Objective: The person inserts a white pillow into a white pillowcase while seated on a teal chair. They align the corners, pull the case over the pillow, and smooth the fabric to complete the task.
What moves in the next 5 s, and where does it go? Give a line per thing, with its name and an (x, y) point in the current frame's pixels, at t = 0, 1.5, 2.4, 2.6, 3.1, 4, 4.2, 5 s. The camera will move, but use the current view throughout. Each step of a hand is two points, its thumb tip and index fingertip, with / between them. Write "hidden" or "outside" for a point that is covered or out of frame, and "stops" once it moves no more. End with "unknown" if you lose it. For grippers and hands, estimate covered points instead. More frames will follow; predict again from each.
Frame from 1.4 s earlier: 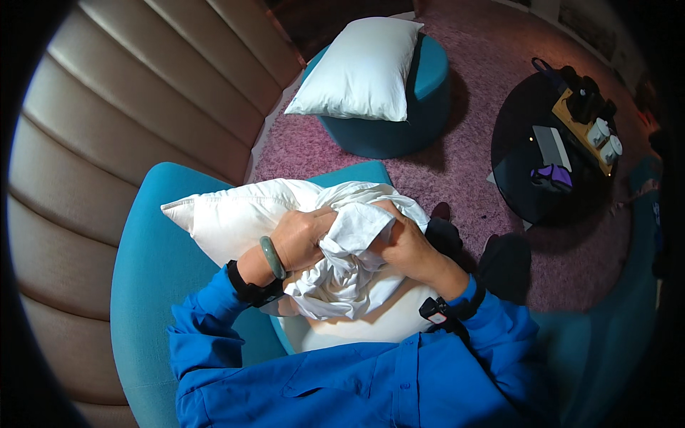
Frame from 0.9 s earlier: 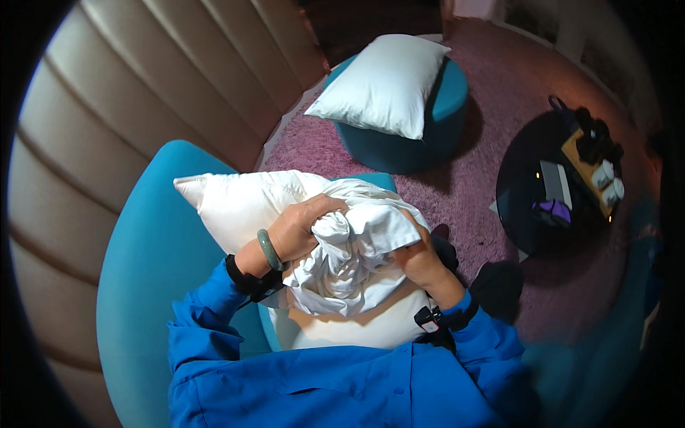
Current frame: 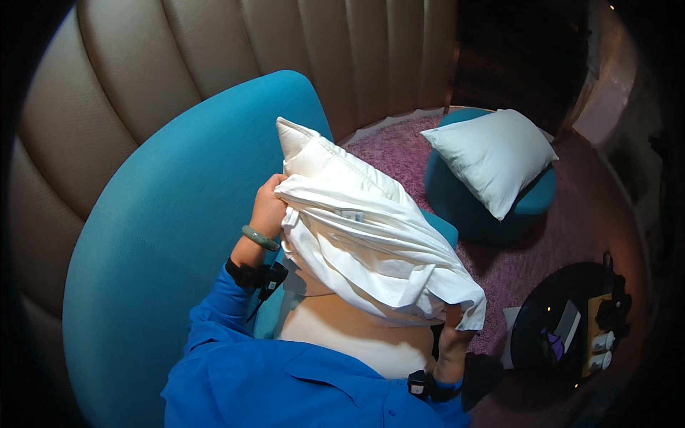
white pillowcase: (375, 248) (391, 291) (393, 284) (393, 279) (388, 274) (383, 264) (378, 254) (383, 239)
cream-white pillow insert: (348, 214) (357, 228) (360, 229) (362, 224) (360, 217) (361, 204) (362, 200) (360, 259)
left hand: (296, 189)/(296, 184) (334, 259)/(306, 264) (336, 246)/(315, 235) (321, 233)/(308, 219) (313, 219)/(293, 217) (308, 192)/(293, 181) (304, 174)/(293, 156) (333, 158)/(331, 150)
right hand: (449, 305)/(460, 289) (466, 307)/(474, 289) (465, 307)/(477, 290) (465, 308)/(477, 290) (465, 309)/(476, 291) (462, 309)/(470, 293) (456, 310)/(468, 295) (443, 306)/(457, 290)

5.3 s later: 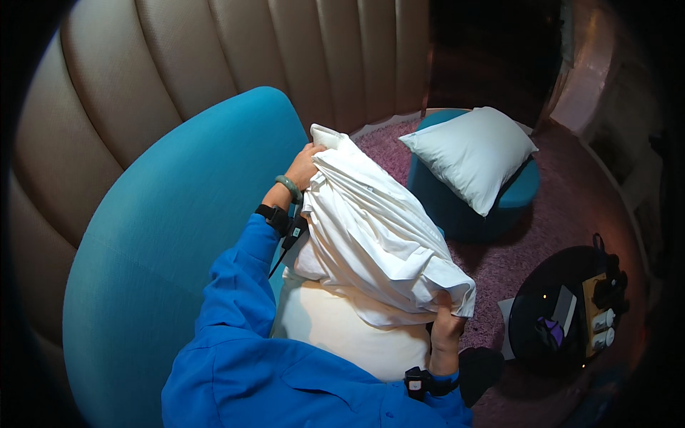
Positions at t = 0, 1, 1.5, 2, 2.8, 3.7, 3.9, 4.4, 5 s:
white pillowcase: (380, 235) (469, 305) (453, 303) (443, 296) (434, 288) (433, 281) (424, 269) (427, 261) (438, 268)
cream-white pillow insert: (359, 257) (426, 244) (414, 262) (408, 259) (409, 273) (409, 277) (410, 280) (409, 281) (407, 287)
left hand: (332, 162)/(330, 153) (469, 282)/(481, 266) (450, 286)/(452, 269) (432, 278)/(432, 269) (429, 271)/(439, 247) (428, 264)/(434, 240) (423, 257)/(426, 237) (427, 250)/(427, 233) (431, 256)/(440, 246)
right hand: (440, 292)/(452, 277) (499, 270)/(510, 224) (464, 259)/(467, 229) (448, 262)/(449, 233) (436, 251)/(435, 225) (446, 254)/(448, 234) (437, 287)/(450, 249) (428, 285)/(447, 242) (456, 238)/(471, 217)

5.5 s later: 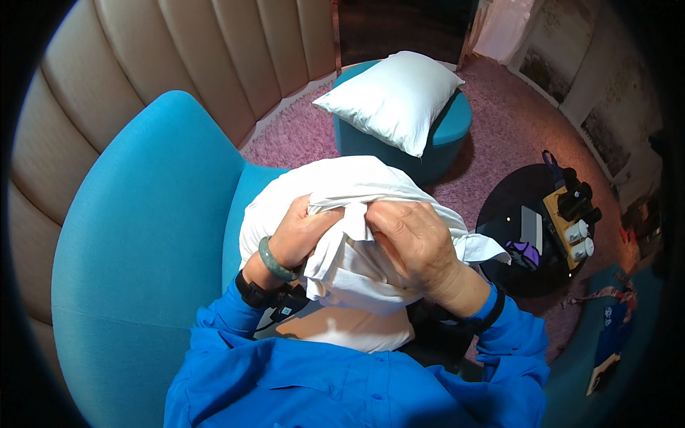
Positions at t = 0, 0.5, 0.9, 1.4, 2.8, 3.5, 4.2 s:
white pillowcase: (351, 233) (357, 234) (354, 246) (352, 240) (346, 232) (360, 230) (344, 214)
cream-white pillow insert: (326, 262) (328, 264) (327, 271) (321, 271) (322, 261) (349, 267) (340, 269)
left hand: (343, 214)/(357, 197) (358, 222)/(365, 204) (365, 225)/(355, 193) (344, 252)/(343, 216) (338, 213)/(349, 205) (286, 201)/(302, 195) (224, 149)/(252, 141)
right hand: (378, 235)/(372, 212) (384, 234)/(379, 222) (391, 245)/(388, 242) (396, 226)/(393, 218) (368, 212)/(376, 202) (437, 211)/(440, 204) (357, 272)/(375, 245)

